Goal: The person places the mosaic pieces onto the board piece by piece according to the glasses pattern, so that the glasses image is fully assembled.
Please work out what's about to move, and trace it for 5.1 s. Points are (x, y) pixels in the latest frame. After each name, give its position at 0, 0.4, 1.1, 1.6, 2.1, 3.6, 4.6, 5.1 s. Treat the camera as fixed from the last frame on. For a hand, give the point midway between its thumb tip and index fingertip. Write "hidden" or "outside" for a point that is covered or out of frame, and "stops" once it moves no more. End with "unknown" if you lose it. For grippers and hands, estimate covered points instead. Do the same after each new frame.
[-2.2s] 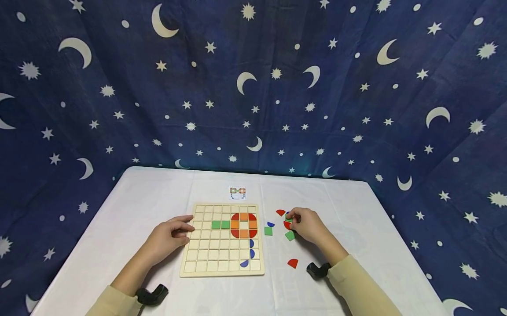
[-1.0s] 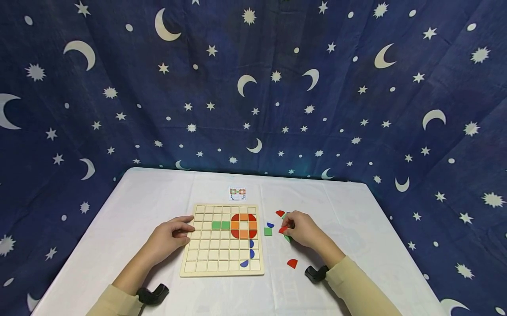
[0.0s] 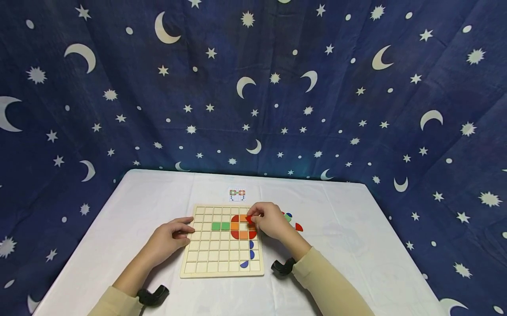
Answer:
red quarter-circle tile: (250, 219) (235, 213) (222, 212) (216, 216) stops
green square tile: hidden hidden hidden hidden hidden hidden (268, 232) (258, 223)
right hand: (251, 219) (238, 214) (224, 211) (219, 215) (221, 219) (247, 220) (268, 234) (258, 225)

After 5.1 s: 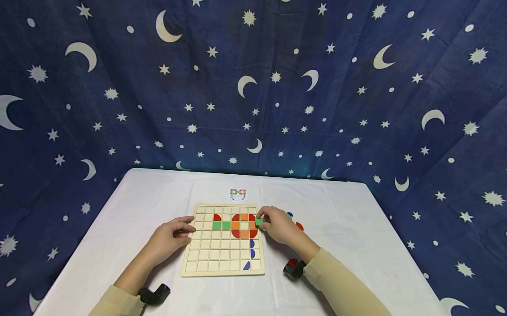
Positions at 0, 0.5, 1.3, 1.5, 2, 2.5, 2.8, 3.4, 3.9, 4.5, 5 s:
green square tile: (259, 222) (234, 215) (210, 215) stops
red quarter-circle tile: (281, 213) (281, 213) (281, 213) (281, 213) (281, 213) (281, 213) (281, 213) (280, 212) (279, 212) (267, 212) (245, 210)
right hand: (259, 224) (233, 216) (209, 218) (208, 220) (211, 216) (228, 211) (245, 213) (280, 214) (281, 216) (268, 212) (246, 210)

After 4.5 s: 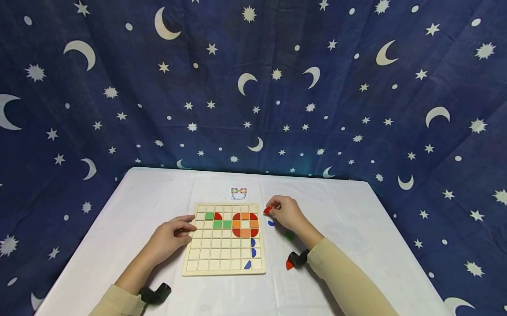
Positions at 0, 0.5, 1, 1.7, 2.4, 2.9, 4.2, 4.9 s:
red quarter-circle tile: (268, 211) (245, 209) (222, 212) (204, 215) stops
right hand: (269, 211) (247, 209) (223, 212) (205, 216) (203, 218) (202, 218) (245, 221) (291, 237)

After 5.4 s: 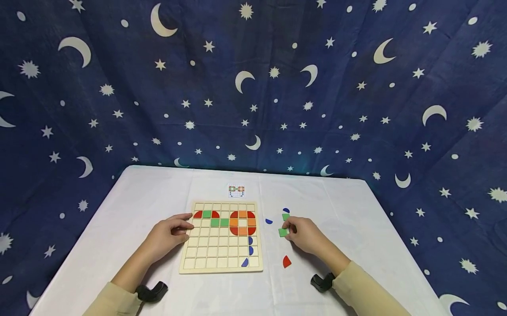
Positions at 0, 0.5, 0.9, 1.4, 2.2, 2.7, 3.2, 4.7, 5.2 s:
green square tile: (284, 233) (265, 229) (241, 224) (215, 221) (197, 223) stops
right hand: (286, 236) (267, 233) (243, 227) (217, 224) (199, 225) (199, 225) (207, 215) (250, 225) (284, 226)

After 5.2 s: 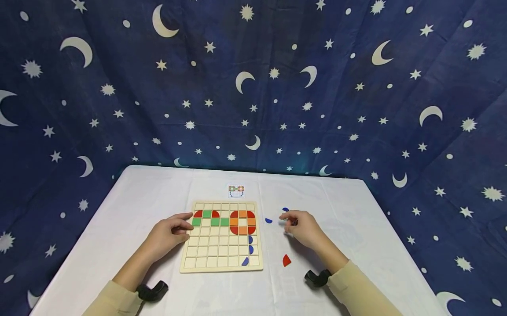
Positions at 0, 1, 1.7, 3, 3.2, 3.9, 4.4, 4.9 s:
red quarter-circle tile: (297, 224) (297, 225) (297, 226) (290, 228) (291, 229) (269, 229) (232, 228) (206, 228)
right hand: (284, 225) (299, 227) (297, 230) (293, 232) (292, 234) (270, 232) (233, 232) (206, 232)

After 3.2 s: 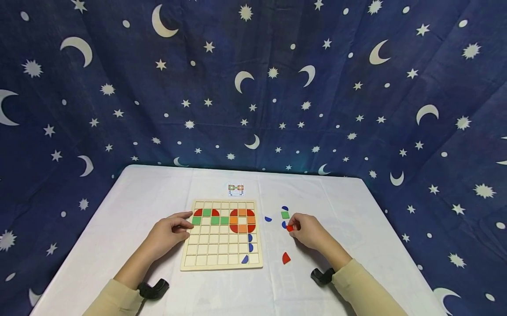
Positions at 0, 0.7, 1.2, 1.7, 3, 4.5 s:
red quarter-circle tile: (290, 227) (269, 227) (232, 227) (206, 227) (196, 229) (196, 229)
right hand: (291, 232) (270, 230) (233, 230) (206, 231) (198, 231) (236, 229)

